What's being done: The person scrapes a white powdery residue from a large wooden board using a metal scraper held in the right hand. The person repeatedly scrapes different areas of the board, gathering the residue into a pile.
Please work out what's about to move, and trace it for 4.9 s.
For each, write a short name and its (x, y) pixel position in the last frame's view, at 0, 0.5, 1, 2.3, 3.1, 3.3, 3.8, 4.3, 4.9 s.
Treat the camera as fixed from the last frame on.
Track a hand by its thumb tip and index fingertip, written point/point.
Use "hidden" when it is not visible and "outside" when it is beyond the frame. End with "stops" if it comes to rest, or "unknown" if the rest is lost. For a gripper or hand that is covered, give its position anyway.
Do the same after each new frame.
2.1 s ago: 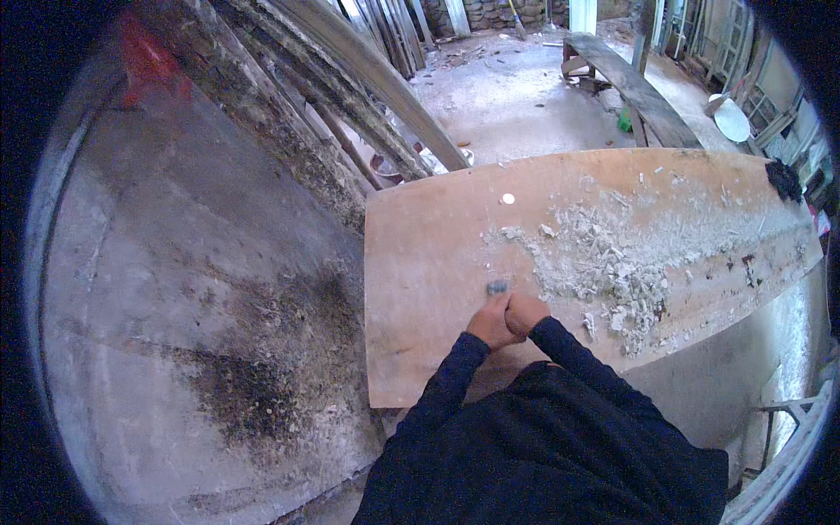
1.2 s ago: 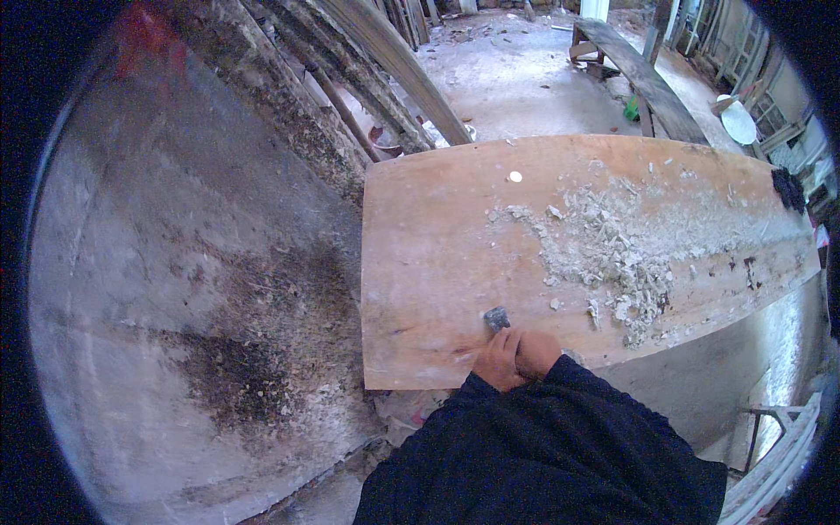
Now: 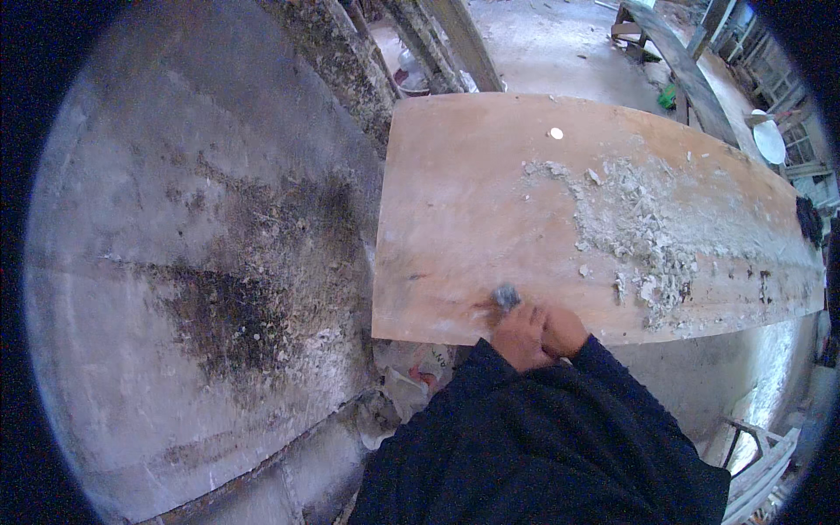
metal scraper: (509, 301) (513, 333) (498, 324) (502, 342) (451, 322) (471, 294) (369, 358) (385, 337) (403, 322)
small paintbrush: hidden (596, 350) hidden (595, 341) (519, 345) (496, 345) (436, 344) (594, 288) (572, 335)
left hand: (543, 342)/(546, 306) (557, 378)/(550, 338) (551, 366)/(539, 327) (561, 377)/(541, 337) (501, 361)/(482, 311) (481, 350)/(458, 322) (358, 354)/(377, 350) (378, 343)/(396, 339) (395, 328)/(412, 322)
right hand: (529, 327)/(526, 316) (544, 365)/(547, 356) (525, 347)/(523, 334) (537, 360)/(534, 347) (473, 344)/(470, 331) (480, 332)/(478, 296) (425, 327)/(429, 320) (599, 279)/(602, 283) (575, 333)/(578, 334)

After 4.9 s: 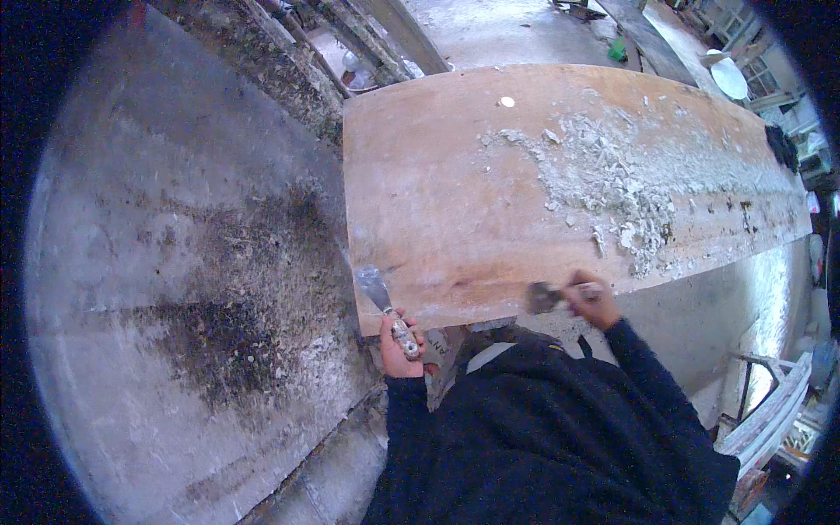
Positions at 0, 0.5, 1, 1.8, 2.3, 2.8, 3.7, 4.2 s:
metal scraper: (390, 312) (406, 305) (397, 318) (440, 301) (444, 296) (452, 286) (462, 268) (463, 264)
small paintbrush: (560, 295) (506, 295) (502, 247) (639, 211) (405, 233) (621, 177) (590, 149) (489, 174)
left hand: (382, 319)/(399, 311) (400, 314)/(417, 307) (393, 324)/(407, 315) (433, 308)/(444, 306) (441, 318)/(435, 304) (450, 307)/(443, 284) (459, 292)/(452, 267) (461, 290)/(454, 265)
right hand: (563, 293)/(566, 294) (511, 295)/(515, 291) (502, 249)/(508, 246) (643, 206)/(646, 211) (407, 232)/(409, 229) (616, 181)/(624, 183) (597, 143)/(599, 147) (496, 170)/(500, 174)

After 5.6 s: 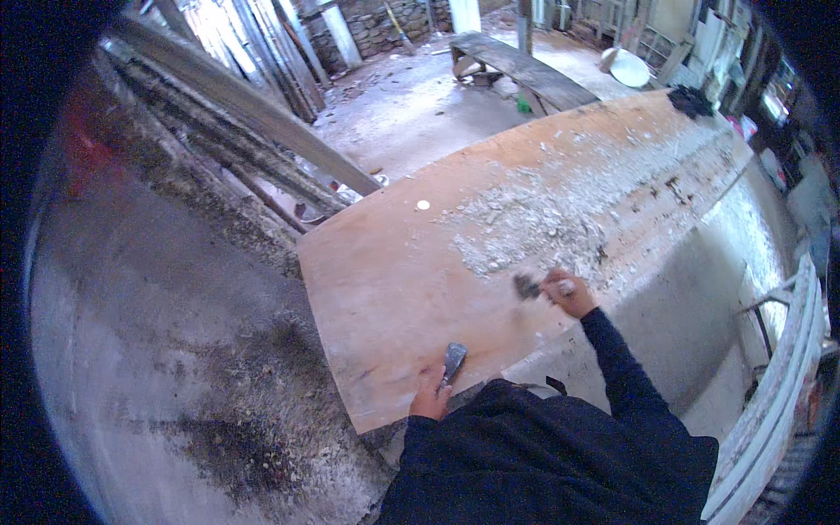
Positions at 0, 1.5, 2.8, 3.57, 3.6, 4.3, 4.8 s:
metal scraper: (449, 369) (518, 350) (510, 363) (514, 365) (514, 364) (521, 360) (523, 355)
small paintbrush: (541, 287) (644, 279) (627, 288) (616, 299) (615, 298) (615, 295) (608, 299)
left hand: (449, 388)/(443, 366) (504, 370)/(512, 352) (493, 383)/(503, 368) (502, 386)/(503, 371) (503, 385)/(505, 369) (514, 385)/(514, 367) (518, 376)/(516, 360)
right hand: (545, 287)/(547, 285) (649, 276)/(652, 279) (631, 289)/(634, 289) (620, 299)/(624, 299) (619, 299)/(624, 299) (619, 298)/(623, 298) (611, 300)/(616, 299)

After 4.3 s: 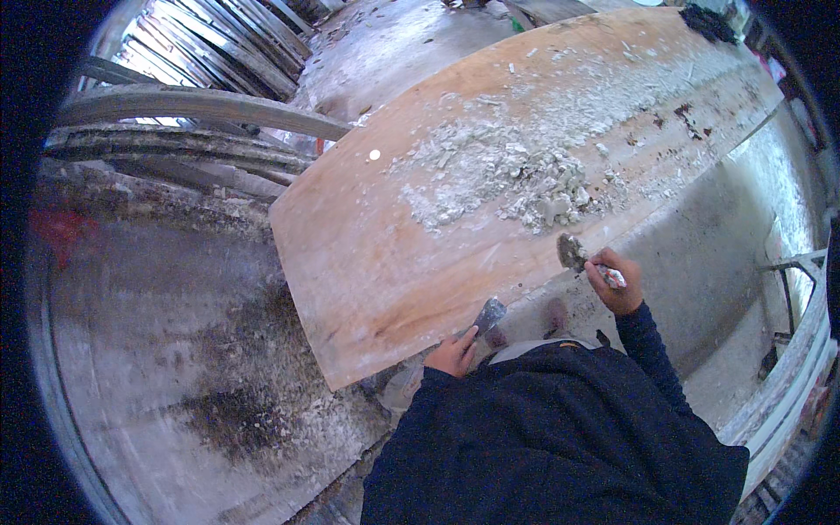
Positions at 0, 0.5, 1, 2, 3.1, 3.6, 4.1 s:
metal scraper: (483, 322) (487, 314) (484, 326) (508, 302) (458, 308) (466, 302) (463, 276)
small paintbrush: (585, 261) (575, 265) (581, 268) (580, 271) (588, 264) (549, 203) (550, 217)
left hand: (473, 348)/(474, 329) (480, 338)/(479, 320) (478, 348)/(476, 329) (496, 325)/(499, 306) (454, 334)/(449, 312) (472, 324)/(450, 306) (468, 295)/(453, 284)
right hand: (589, 265)/(596, 265) (578, 267)/(585, 266) (584, 271)/(592, 270) (584, 276)/(592, 274) (591, 268)/(595, 266) (550, 190)/(551, 190) (557, 213)/(558, 213)

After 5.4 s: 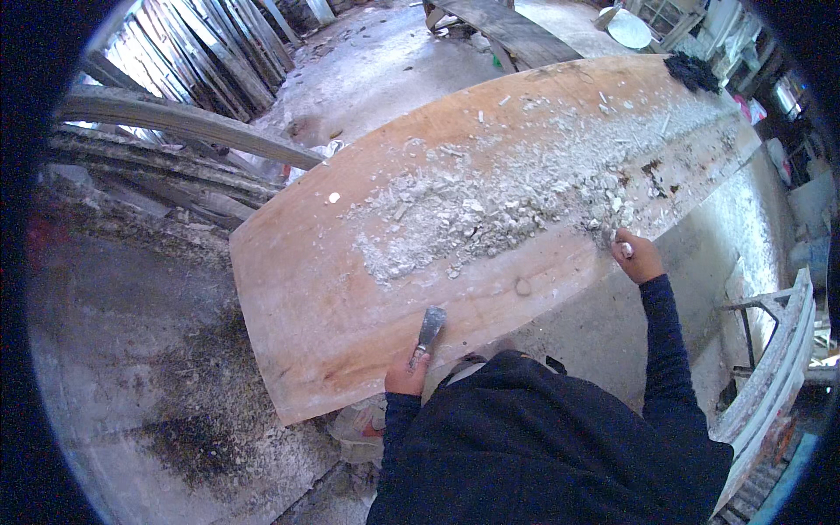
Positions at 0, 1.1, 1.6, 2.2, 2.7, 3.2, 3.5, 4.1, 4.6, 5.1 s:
metal scraper: (425, 337) (405, 322) (388, 317) (394, 306) (400, 303) (400, 301) (407, 322) (402, 310) (403, 307) (401, 303)
small paintbrush: (613, 240) (527, 209) (460, 236) (455, 296) (455, 313) (452, 304) (460, 317) (455, 312) (459, 309) (457, 303)
left hand: (425, 357)/(413, 341) (405, 344)/(398, 327) (393, 341)/(386, 324) (414, 331)/(400, 312) (426, 334)/(413, 323) (420, 337)/(412, 323) (422, 351)/(415, 342) (421, 342)/(412, 331) (420, 338)/(409, 330) (423, 335)/(413, 328)
right hand: (614, 247)/(620, 244) (535, 209)/(536, 210) (465, 222)/(470, 227) (412, 329)/(396, 315) (399, 338)/(397, 325) (401, 332)/(396, 323) (409, 349)/(400, 339) (406, 345)/(394, 331) (404, 338)/(399, 329) (402, 331)/(398, 324)

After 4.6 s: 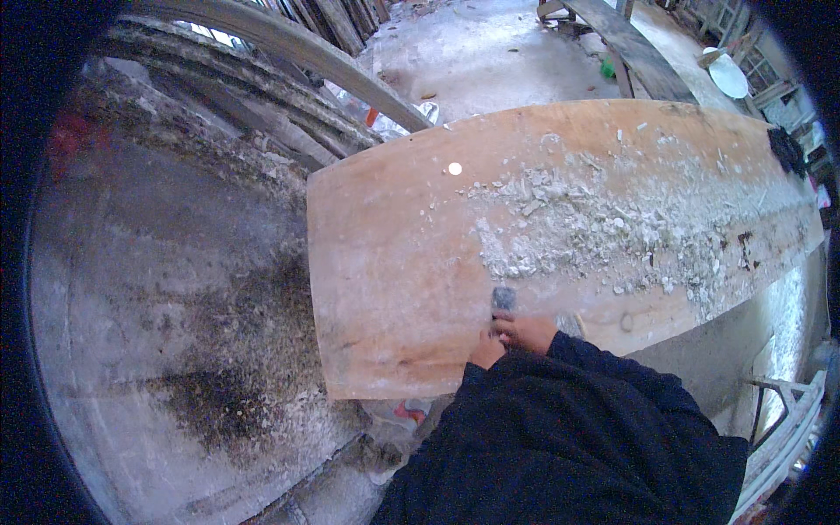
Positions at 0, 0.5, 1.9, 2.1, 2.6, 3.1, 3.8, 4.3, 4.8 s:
metal scraper: (503, 306) (504, 301) (509, 305) (508, 297) (503, 299) (501, 292) (502, 280) (505, 297) (519, 301)
small paintbrush: (564, 325) (567, 320) (570, 315) (570, 310) (568, 316) (565, 301) (560, 307) (568, 325) (579, 326)
left hand: (509, 341)/(496, 328) (514, 339)/(503, 328) (524, 340)/(510, 327) (521, 334)/(508, 321) (516, 332)/(504, 324) (514, 325)/(501, 319) (502, 320)/(497, 311) (512, 334)/(504, 315) (531, 338)/(525, 320)
right hand: (500, 340)/(496, 329) (503, 333)/(499, 324) (516, 335)/(503, 327) (515, 327)/(503, 318) (504, 326)/(500, 318) (499, 312)/(500, 305) (499, 310)/(499, 301) (508, 339)/(497, 318) (516, 341)/(512, 325)

